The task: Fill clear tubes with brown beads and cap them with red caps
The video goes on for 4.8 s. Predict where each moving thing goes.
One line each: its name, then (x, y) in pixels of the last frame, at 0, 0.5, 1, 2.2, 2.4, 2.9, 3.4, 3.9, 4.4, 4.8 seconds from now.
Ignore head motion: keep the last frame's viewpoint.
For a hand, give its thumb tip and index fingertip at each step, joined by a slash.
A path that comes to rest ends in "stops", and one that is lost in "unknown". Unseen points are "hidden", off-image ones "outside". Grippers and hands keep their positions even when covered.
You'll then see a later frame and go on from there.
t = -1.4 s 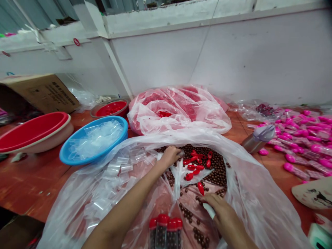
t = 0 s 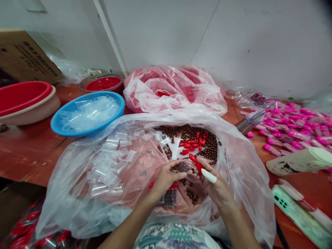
clear plastic tube: (182, 167) (183, 176) (185, 179) (181, 181) (181, 187) (179, 193) (180, 192) (178, 192) (177, 189) (177, 194)
red cap: (198, 165) (190, 170) (191, 169) (185, 174) (183, 177) (182, 181) (184, 183) (180, 181) (179, 178) (177, 184)
left hand: (187, 175)/(185, 161) (188, 185)/(188, 169) (190, 188)/(191, 173) (189, 187)/(185, 177) (178, 171)/(189, 179) (178, 171)/(192, 185) (181, 174)/(190, 181) (178, 173)/(187, 176) (175, 172)/(181, 174) (174, 177)/(181, 184)
right hand: (203, 170)/(199, 159) (191, 182)/(190, 164) (198, 185)/(195, 167) (184, 191)/(188, 168) (183, 197)/(191, 170) (182, 203)/(187, 177) (179, 198)/(190, 170) (179, 197)/(185, 172) (179, 198)/(179, 176) (174, 203)/(175, 181)

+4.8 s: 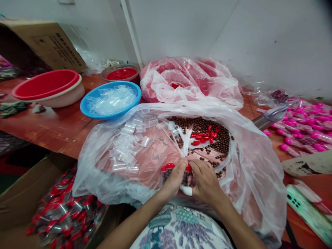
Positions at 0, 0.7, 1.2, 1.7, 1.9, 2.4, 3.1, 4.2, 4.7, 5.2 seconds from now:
clear plastic tube: (187, 178) (173, 178) (179, 179) (179, 179) (179, 179) (179, 179) (179, 179) (179, 179) (179, 179) hidden
red cap: (188, 168) (171, 167) (180, 169) (180, 169) (180, 169) (180, 169) (180, 169) (180, 169) hidden hidden
clear plastic tube: hidden (174, 130) (185, 125) (193, 128) (197, 127) (203, 124) (194, 133) (194, 153) (195, 157) (193, 165)
red cap: hidden hidden hidden (198, 140) (197, 140) (197, 140) (201, 143) (205, 146) (202, 152) (196, 157)
left hand: (187, 160)/(192, 168) (168, 130)/(175, 126) (185, 127)/(188, 121) (195, 128)/(196, 127) (200, 125)/(200, 124) (206, 126)/(205, 122) (195, 137)/(194, 129) (199, 158)/(199, 150) (200, 161)/(199, 152) (192, 150)/(198, 153)
right hand: (185, 183)/(187, 164) (172, 187)/(173, 164) (196, 144)/(191, 134) (210, 155)/(197, 143) (210, 154)/(197, 143) (209, 153)/(197, 143) (209, 149)/(202, 143) (208, 152)/(206, 142) (215, 167)/(202, 151) (197, 169)/(197, 154)

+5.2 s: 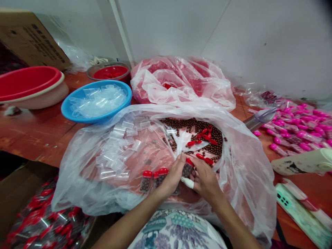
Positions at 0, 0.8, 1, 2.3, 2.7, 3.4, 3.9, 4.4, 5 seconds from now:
clear plastic tube: (186, 171) (187, 175) (188, 176) (177, 170) (172, 182) (164, 183) stops
red cap: (189, 162) (192, 166) (191, 166) (180, 161) (173, 171) (164, 174) stops
clear plastic tube: hidden hidden hidden hidden hidden (174, 122) (177, 117) (188, 129) (196, 137)
left hand: (185, 156)/(191, 157) (185, 157)/(194, 156) (185, 157)/(197, 160) (183, 170)/(182, 157) (171, 163)/(173, 165) (174, 125)/(175, 120) (176, 117)/(176, 114) (187, 128)/(188, 126) (198, 138)/(197, 133)
right hand: (191, 174)/(190, 160) (197, 172)/(200, 155) (186, 182)/(192, 159) (181, 177)/(183, 157) (181, 181)/(174, 167) (185, 175)/(178, 162) (185, 175)/(180, 166) (184, 178)/(179, 167) (191, 176)/(183, 166)

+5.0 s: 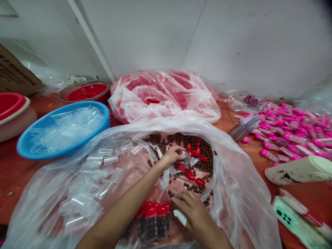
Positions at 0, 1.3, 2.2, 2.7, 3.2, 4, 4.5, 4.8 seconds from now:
clear plastic tube: (184, 156) (158, 198) (171, 206) (172, 209) (168, 207) (175, 220) (166, 224) (168, 226)
red cap: hidden (177, 176) (176, 188) (178, 190) (182, 199) (178, 205) (172, 207) (173, 210)
left hand: (186, 158)/(186, 151) (158, 206)/(161, 190) (173, 213)/(174, 196) (172, 216)/(174, 198) (169, 214)/(170, 198) (172, 215)/(176, 202) (163, 201)/(174, 191) (161, 201)/(175, 189)
right hand: (181, 211)/(170, 200) (185, 185)/(182, 174) (186, 209)/(180, 191) (189, 209)/(185, 191) (190, 216)/(181, 194) (177, 226)/(178, 204) (182, 221)/(185, 202) (180, 223)/(187, 191)

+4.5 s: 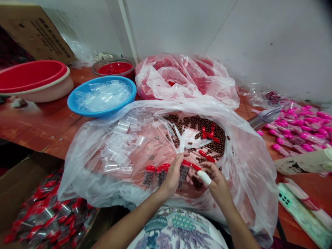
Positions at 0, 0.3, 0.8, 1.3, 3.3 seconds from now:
clear plastic tube: (184, 173) (186, 175) (188, 175) (184, 175) (184, 187)
red cap: (189, 164) (191, 165) (191, 165) (186, 166) (188, 181)
left hand: (183, 157)/(190, 154) (182, 156)/(192, 154) (183, 155)/(194, 155) (183, 158)/(192, 154) (198, 197)/(202, 193)
right hand: (197, 174)/(199, 164) (196, 173)/(203, 154) (187, 181)/(192, 160) (186, 179)/(187, 164) (184, 187)/(181, 181)

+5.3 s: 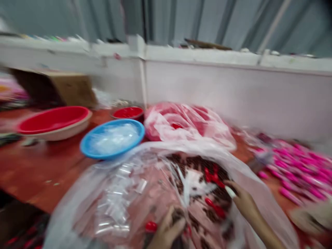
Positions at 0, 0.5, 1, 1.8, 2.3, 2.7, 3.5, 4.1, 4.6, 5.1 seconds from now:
clear plastic tube: (178, 219) (197, 227) (197, 228) (198, 232) (200, 238) (203, 240) (193, 241) (198, 243) (196, 243) (188, 232)
red cap: (214, 179) (216, 181) (207, 218) (202, 224) (208, 230) (205, 224) (195, 225) (200, 225) (199, 226) (189, 217)
left hand: (184, 224)/(188, 221) (205, 231)/(205, 226) (204, 230)/(203, 210) (205, 234)/(203, 212) (200, 220)/(203, 211) (200, 221)/(205, 215) (191, 218)/(201, 224) (202, 232)/(197, 209) (201, 229)/(196, 207) (196, 233)/(188, 208)
right hand: (235, 198)/(223, 185) (224, 189)/(218, 179) (216, 225)/(206, 210) (212, 240)/(203, 218) (209, 242)/(206, 216) outside/(206, 216) (195, 244)/(194, 221) outside/(197, 217) outside/(196, 220) (190, 247)/(189, 214)

